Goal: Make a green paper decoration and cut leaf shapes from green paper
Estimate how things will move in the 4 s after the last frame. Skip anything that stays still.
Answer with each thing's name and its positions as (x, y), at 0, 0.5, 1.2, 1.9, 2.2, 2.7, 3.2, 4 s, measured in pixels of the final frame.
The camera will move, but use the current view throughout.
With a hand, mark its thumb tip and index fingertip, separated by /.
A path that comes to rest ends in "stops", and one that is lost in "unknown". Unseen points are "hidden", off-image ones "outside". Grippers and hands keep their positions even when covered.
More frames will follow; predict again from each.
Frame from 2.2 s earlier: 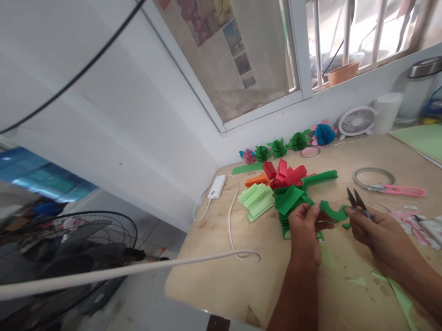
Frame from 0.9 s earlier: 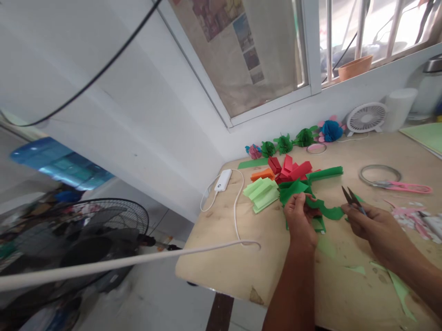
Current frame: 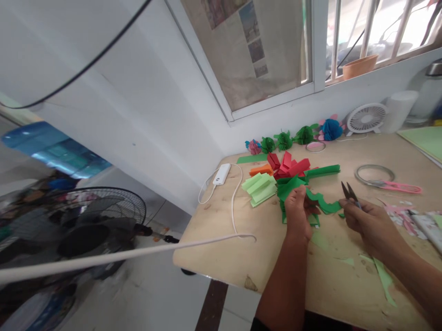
green paper cutout: (325, 204) (326, 205) (326, 198) (325, 194) (328, 196) (338, 196) (343, 198) (333, 203)
small thread snips: (352, 197) (348, 197) (351, 195) (349, 196) (349, 196) (360, 195) (366, 194) (357, 193)
left hand: (304, 185)/(309, 190) (317, 191)/(316, 198) (324, 195)/(321, 198) (331, 199)/(330, 199) (333, 201)/(325, 200) (347, 205)/(334, 207) (343, 205)/(336, 209) (329, 194)/(328, 204)
right hand: (337, 199)/(349, 211) (336, 200)/(348, 212) (337, 199)/(352, 210) (337, 199)/(351, 212) (338, 198)/(351, 213) (338, 198)/(340, 196) (345, 195)/(349, 204) (338, 205)/(353, 212)

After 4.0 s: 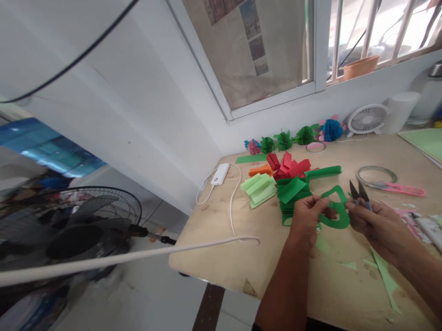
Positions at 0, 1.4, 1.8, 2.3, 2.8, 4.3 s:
left hand: (332, 197)/(330, 206) (329, 195)/(338, 206) (328, 195)/(338, 204) (340, 204)/(340, 206) (344, 206)/(335, 209) (341, 201)/(332, 207)
right hand: (342, 208)/(356, 215) (344, 206)/(360, 212) (345, 204)/(360, 212) (345, 205)/(361, 211) (347, 198)/(365, 214) (340, 203)/(349, 209)

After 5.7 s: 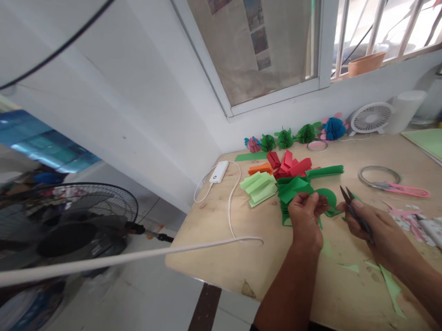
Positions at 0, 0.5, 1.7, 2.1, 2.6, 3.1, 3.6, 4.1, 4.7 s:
green paper cutout: (329, 197) (334, 197) (317, 189) stops
small thread snips: (353, 207) (358, 201) (337, 212) stops
left hand: (319, 192)/(311, 196) (326, 193)/(321, 198) (317, 191)/(314, 194) (318, 191)/(314, 194) (320, 192)/(315, 196) stops
right hand: (352, 200)/(344, 212) (339, 209)/(347, 214) (339, 207)/(337, 225) (337, 206)/(337, 223) (336, 207)/(350, 231) stops

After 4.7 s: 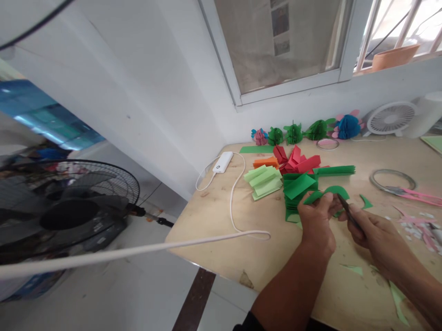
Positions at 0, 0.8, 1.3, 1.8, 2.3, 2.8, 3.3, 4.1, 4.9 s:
green paper cutout: (332, 189) (333, 190) (334, 190) (329, 189) (344, 201) (343, 206) (349, 197) stops
small thread snips: (348, 211) (348, 211) (348, 211) (347, 210) (386, 198) (371, 204) (383, 203) (377, 205) (381, 206)
left hand: (335, 191)/(326, 197) (336, 191)/(329, 197) (336, 191)/(331, 196) (331, 189)/(326, 194) (346, 195)/(338, 205) (346, 197)/(336, 205) (352, 209)/(352, 207) (347, 208)/(346, 210) (347, 209)/(354, 211)
right hand: (347, 207)/(360, 233) (345, 206)/(364, 233) (344, 207)/(347, 223) (346, 207)/(355, 232) (365, 200)/(364, 210) (350, 210)/(364, 222) (360, 205)/(378, 225) (360, 207)/(358, 213) (361, 206)/(358, 210)

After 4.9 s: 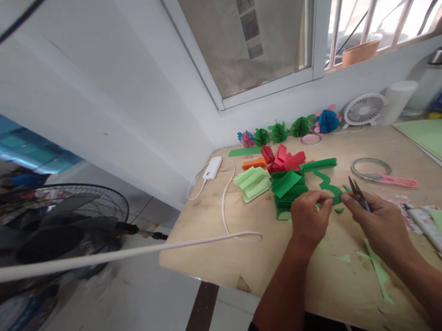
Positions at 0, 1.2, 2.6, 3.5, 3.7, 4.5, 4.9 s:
green paper cutout: (330, 188) (333, 187) (330, 192) (328, 194) (325, 198) (317, 203) (317, 203)
small thread snips: (359, 195) (365, 192) (362, 194) (358, 195) (351, 197) (342, 201) (343, 202)
left hand: (331, 201)/(337, 202) (322, 199)/(326, 197) (321, 193)/(319, 203) (329, 190)/(322, 190) (326, 189)/(319, 194) (305, 182)/(301, 189) (297, 178)/(301, 188)
right hand: (341, 197)/(340, 200) (345, 194)/(352, 208) (340, 197)/(358, 215) (337, 199)/(354, 218) (334, 202)/(345, 216) (327, 206)/(330, 212) (325, 211)/(334, 216)

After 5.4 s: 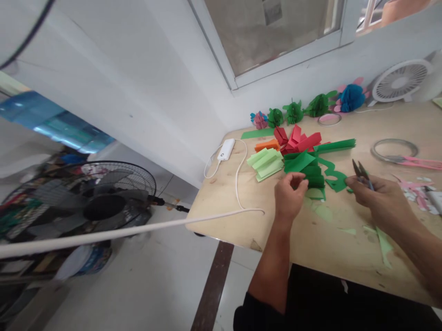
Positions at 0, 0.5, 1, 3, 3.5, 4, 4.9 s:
green paper cutout: (334, 177) (332, 178) (331, 182) (330, 210) (333, 209) (345, 189) (343, 187)
small thread snips: (363, 176) (358, 178) (353, 179) (345, 206) (354, 196) (365, 186) (365, 190)
left hand: (307, 180)/(307, 177) (304, 204)/(302, 198) (301, 204)/(303, 205) (312, 206)/(314, 198) (313, 201)/(315, 197) (330, 177)/(326, 173) (337, 173)/(335, 185)
right hand: (345, 179)/(348, 187) (343, 179)/(344, 190) (338, 183)/(343, 193) (333, 207)/(348, 220) (341, 199)/(339, 203) (348, 189)/(355, 202) (349, 192)/(354, 204)

